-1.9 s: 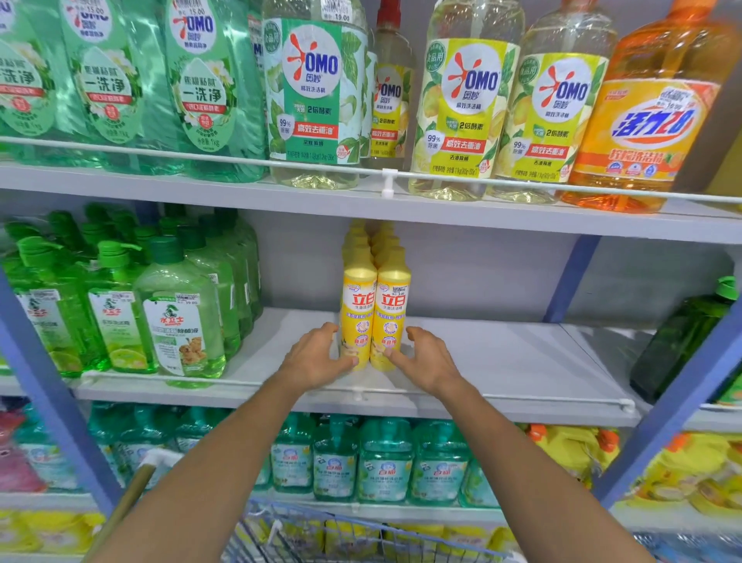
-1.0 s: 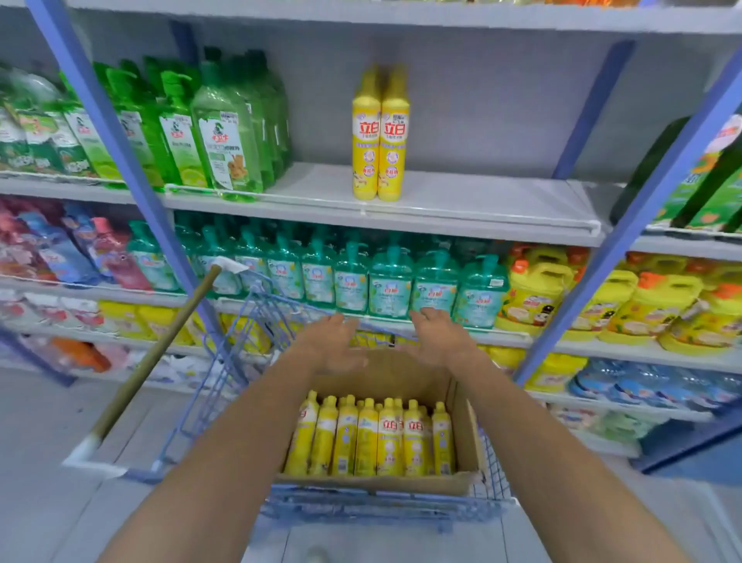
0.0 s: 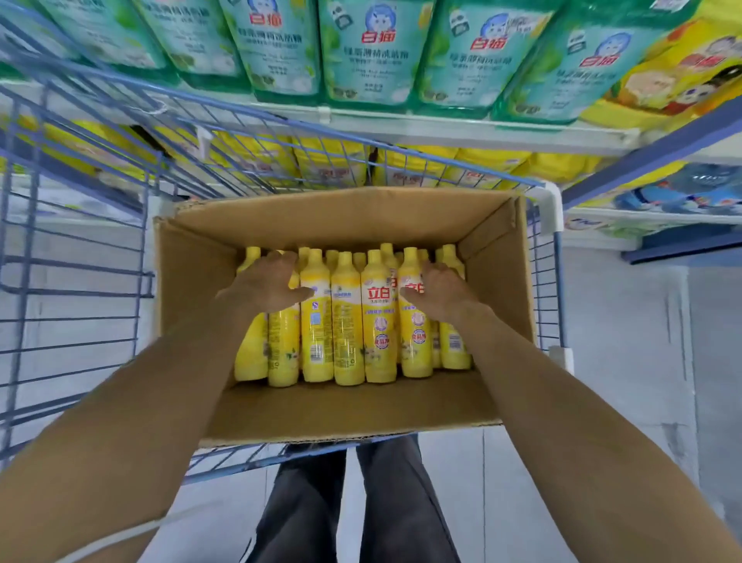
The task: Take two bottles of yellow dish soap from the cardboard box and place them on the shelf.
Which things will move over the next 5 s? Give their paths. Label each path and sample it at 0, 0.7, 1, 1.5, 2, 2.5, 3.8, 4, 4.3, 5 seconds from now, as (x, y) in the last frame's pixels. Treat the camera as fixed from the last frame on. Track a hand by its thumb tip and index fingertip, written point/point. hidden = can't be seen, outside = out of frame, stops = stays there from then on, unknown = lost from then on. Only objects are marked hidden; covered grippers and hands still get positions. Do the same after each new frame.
yellow dish soap bottle: (284, 325) (284, 317) (279, 319) outside hidden hidden hidden hidden hidden hidden
yellow dish soap bottle: (415, 316) (407, 309) (408, 292) (426, 61) hidden hidden hidden hidden hidden hidden
left hand: (313, 292)/(292, 266) (297, 274)/(293, 258) (295, 274)/(289, 263) outside unknown
right hand: (402, 287)/(424, 272) (387, 281)/(406, 266) (390, 274)/(403, 256) (371, 16)/outside unknown

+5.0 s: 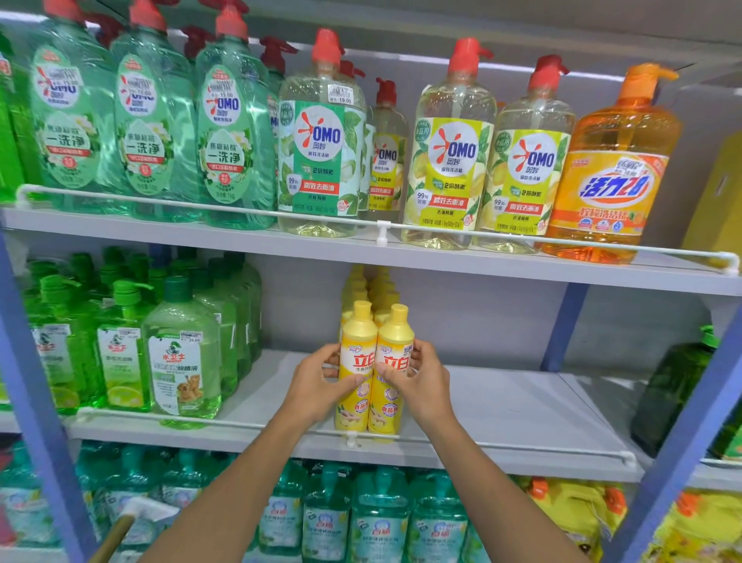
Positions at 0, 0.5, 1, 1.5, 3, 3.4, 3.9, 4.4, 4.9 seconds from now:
left hand: (363, 378)/(351, 352) (363, 392)/(353, 366) (362, 395)/(351, 367) (361, 396)/(347, 370) outside outside outside outside outside
right hand: (379, 368)/(402, 348) (375, 403)/(396, 377) (374, 403)/(394, 377) (372, 402)/(394, 376) outside outside outside outside outside

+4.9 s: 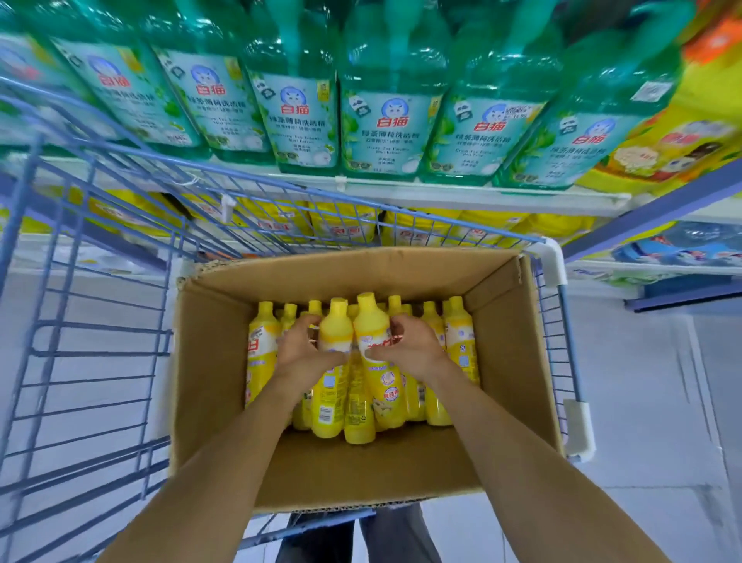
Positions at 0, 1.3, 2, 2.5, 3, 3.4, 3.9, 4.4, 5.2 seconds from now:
yellow dish soap bottle: (332, 369) hidden outside outside outside outside outside outside outside
yellow dish soap bottle: (379, 361) hidden outside outside outside outside outside outside outside

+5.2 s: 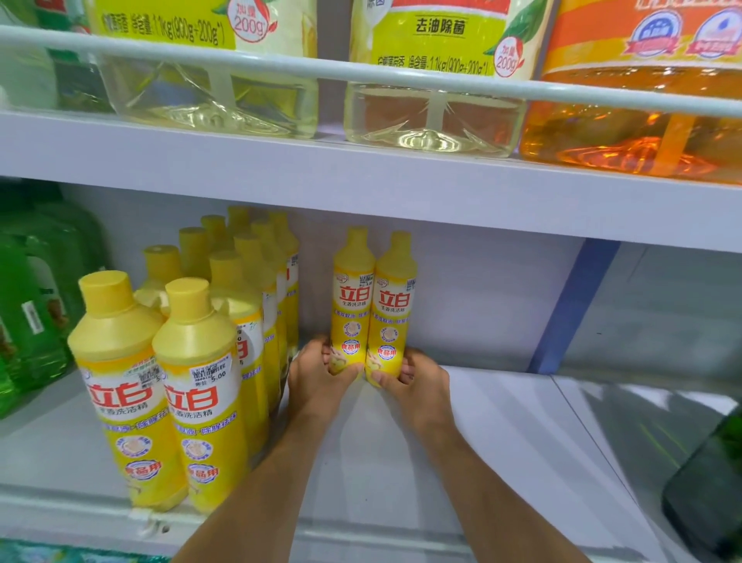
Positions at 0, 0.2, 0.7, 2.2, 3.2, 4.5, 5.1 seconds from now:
yellow dish soap bottle: (351, 302) (352, 301) (352, 296) (362, 280) stops
yellow dish soap bottle: (392, 308) (392, 307) (391, 302) (398, 278) stops
left hand: (364, 365)/(337, 347) (364, 363)/(338, 345) (364, 362)/(341, 343) outside/(283, 495) outside outside outside
right hand: (368, 375)/(386, 360) (371, 374)/(385, 357) (371, 373)/(387, 357) outside/(402, 486) outside outside outside

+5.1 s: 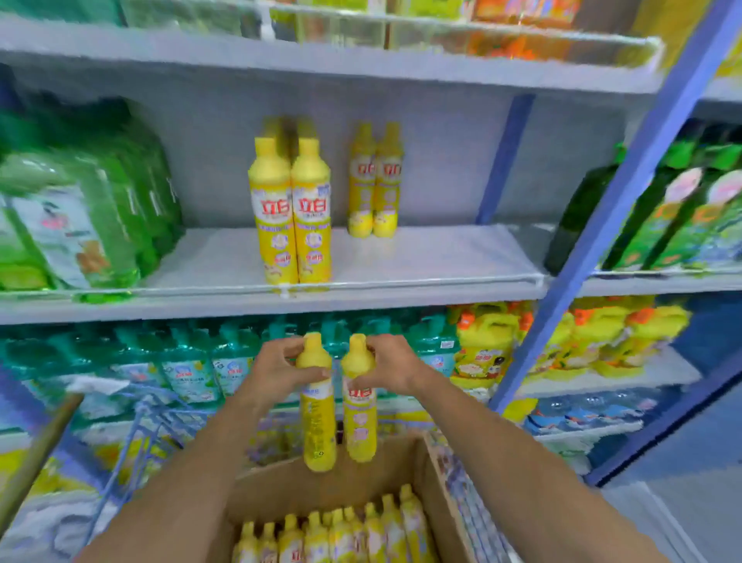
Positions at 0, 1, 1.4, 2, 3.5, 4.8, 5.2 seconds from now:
yellow dish soap bottle: (317, 402) (392, 200) (392, 204) (390, 203) (373, 193) (367, 187) (367, 187)
yellow dish soap bottle: (359, 397) (424, 202) (420, 208) (418, 209) (402, 193) (395, 185) (395, 185)
left hand: (327, 377)/(322, 358) (406, 171)/(384, 157) (402, 191)/(374, 177) (396, 205)/(377, 186) (384, 234)/(365, 219) (376, 223)/(356, 212) (376, 223)/(356, 213)
right hand: (350, 385)/(364, 368) (408, 185)/(414, 170) (410, 207)/(419, 181) (412, 231)/(418, 206) (389, 236)/(404, 220) (384, 218)/(396, 209) (384, 220)/(396, 210)

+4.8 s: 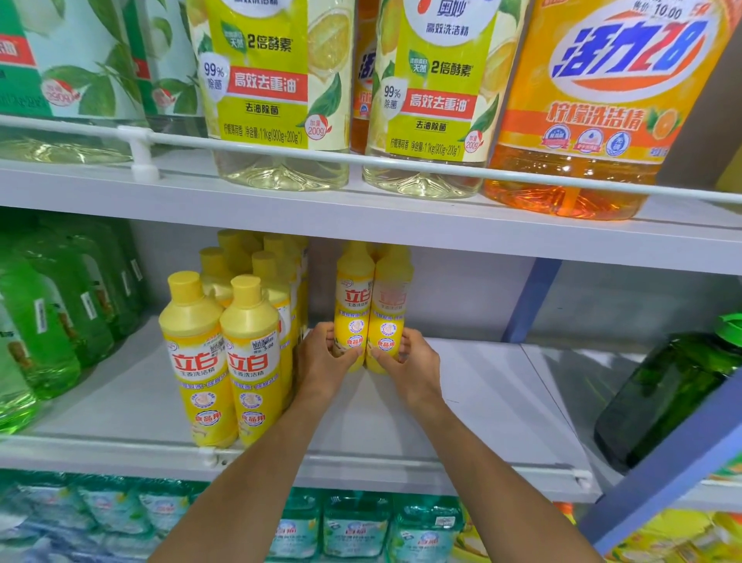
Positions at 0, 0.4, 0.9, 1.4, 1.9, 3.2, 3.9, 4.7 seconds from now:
left hand: (363, 347)/(341, 328) (363, 347)/(341, 328) (363, 366)/(345, 340) (370, 476)/(349, 411) outside outside outside outside
right hand: (372, 346)/(391, 331) (372, 347)/(391, 333) (374, 359)/(388, 344) (394, 438)/(420, 391) outside outside outside outside

